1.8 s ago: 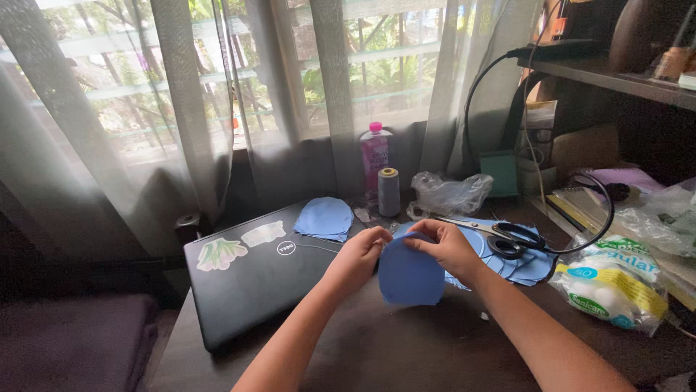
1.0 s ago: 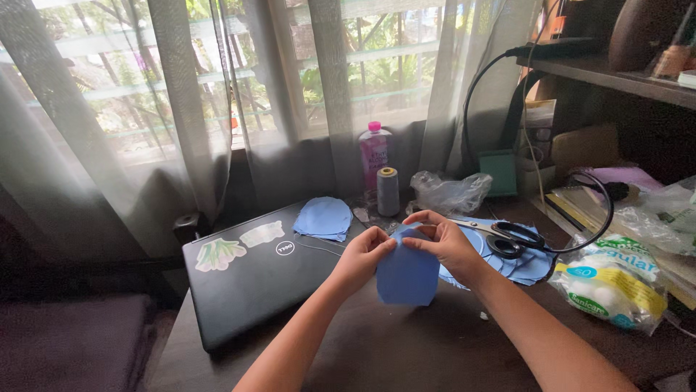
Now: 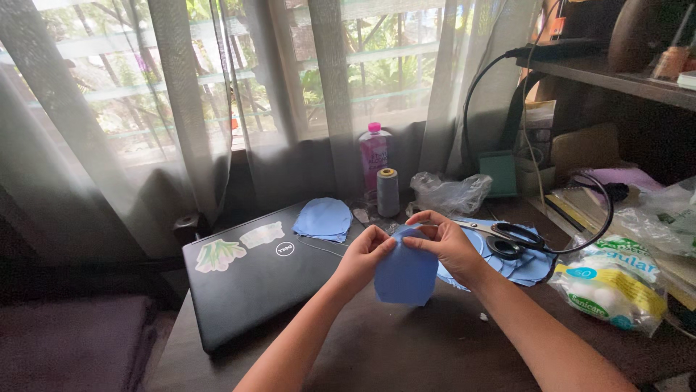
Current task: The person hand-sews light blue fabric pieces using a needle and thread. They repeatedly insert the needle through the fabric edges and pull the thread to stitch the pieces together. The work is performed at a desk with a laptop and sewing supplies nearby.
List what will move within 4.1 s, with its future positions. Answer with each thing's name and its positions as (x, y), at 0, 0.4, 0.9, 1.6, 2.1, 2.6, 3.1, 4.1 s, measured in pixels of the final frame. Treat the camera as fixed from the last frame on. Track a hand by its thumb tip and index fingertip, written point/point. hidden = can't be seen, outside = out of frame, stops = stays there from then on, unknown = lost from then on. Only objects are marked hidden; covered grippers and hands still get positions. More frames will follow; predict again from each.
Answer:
sewing needle with thread: (393, 237) (393, 236) (393, 236) hidden hidden (374, 212) (324, 192) (229, 200)
left hand: (394, 240)/(392, 244) (394, 240)/(391, 244) (394, 242)/(392, 246) (401, 246)/(398, 234) (400, 247)/(393, 245) (368, 214)/(368, 214) (317, 202)/(313, 203) (229, 204)/(237, 205)
right hand: (407, 243)/(408, 227) (408, 241)/(410, 225) (407, 242)/(407, 227) (406, 243)/(398, 243) (406, 241)/(397, 246) (408, 246)/(404, 242) (410, 245)/(409, 241) (414, 240)/(413, 236)

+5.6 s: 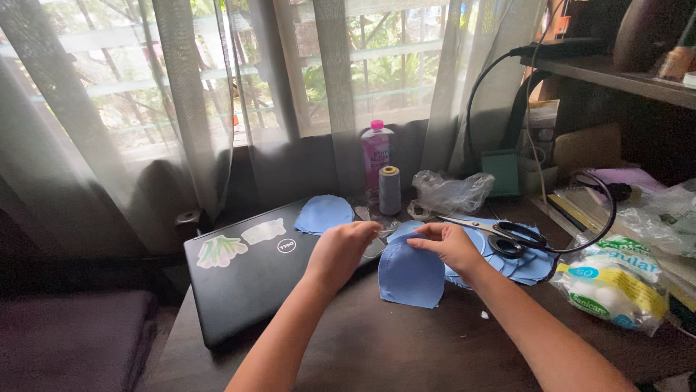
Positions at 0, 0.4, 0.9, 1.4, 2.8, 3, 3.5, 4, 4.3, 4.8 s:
sewing needle with thread: (383, 229) (390, 234) (391, 235) (393, 239) (397, 252) (396, 242) (347, 223) (296, 195) (275, 200) (278, 207)
left hand: (371, 236)/(376, 229) (388, 246)/(381, 246) (388, 245)/(380, 246) (382, 249)/(381, 249) (381, 234)/(378, 241) (393, 244)/(389, 246) (339, 207)/(346, 210) (289, 193)/(298, 196) (269, 197)/(278, 201) (276, 214)/(271, 218)

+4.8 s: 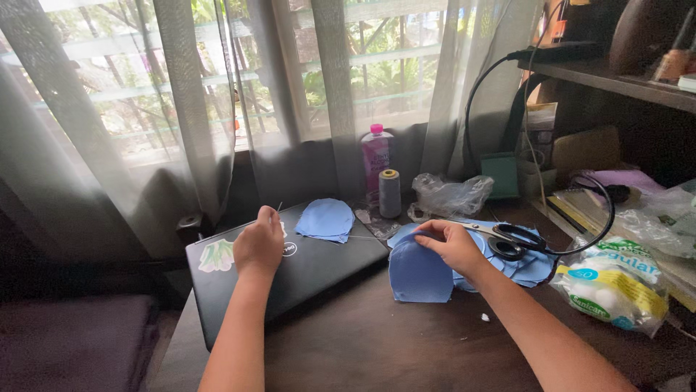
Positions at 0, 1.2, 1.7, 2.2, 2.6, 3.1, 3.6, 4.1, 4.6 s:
light blue layered fabric piece: (420, 270) (417, 271) (415, 270) (412, 271) (409, 272) stops
sewing needle with thread: (278, 208) (231, 204) (248, 204) (318, 208) (382, 234) (391, 241) stops
left hand: (276, 215)/(272, 219) (241, 207)/(245, 214) (244, 200)/(250, 208) (319, 206)/(320, 210) (377, 238)/(379, 240) (394, 246)/(388, 249) stops
right hand: (418, 240)/(413, 237) (414, 242)/(412, 240) (414, 241)/(412, 238) (411, 244)/(409, 240) (408, 243)/(406, 241) stops

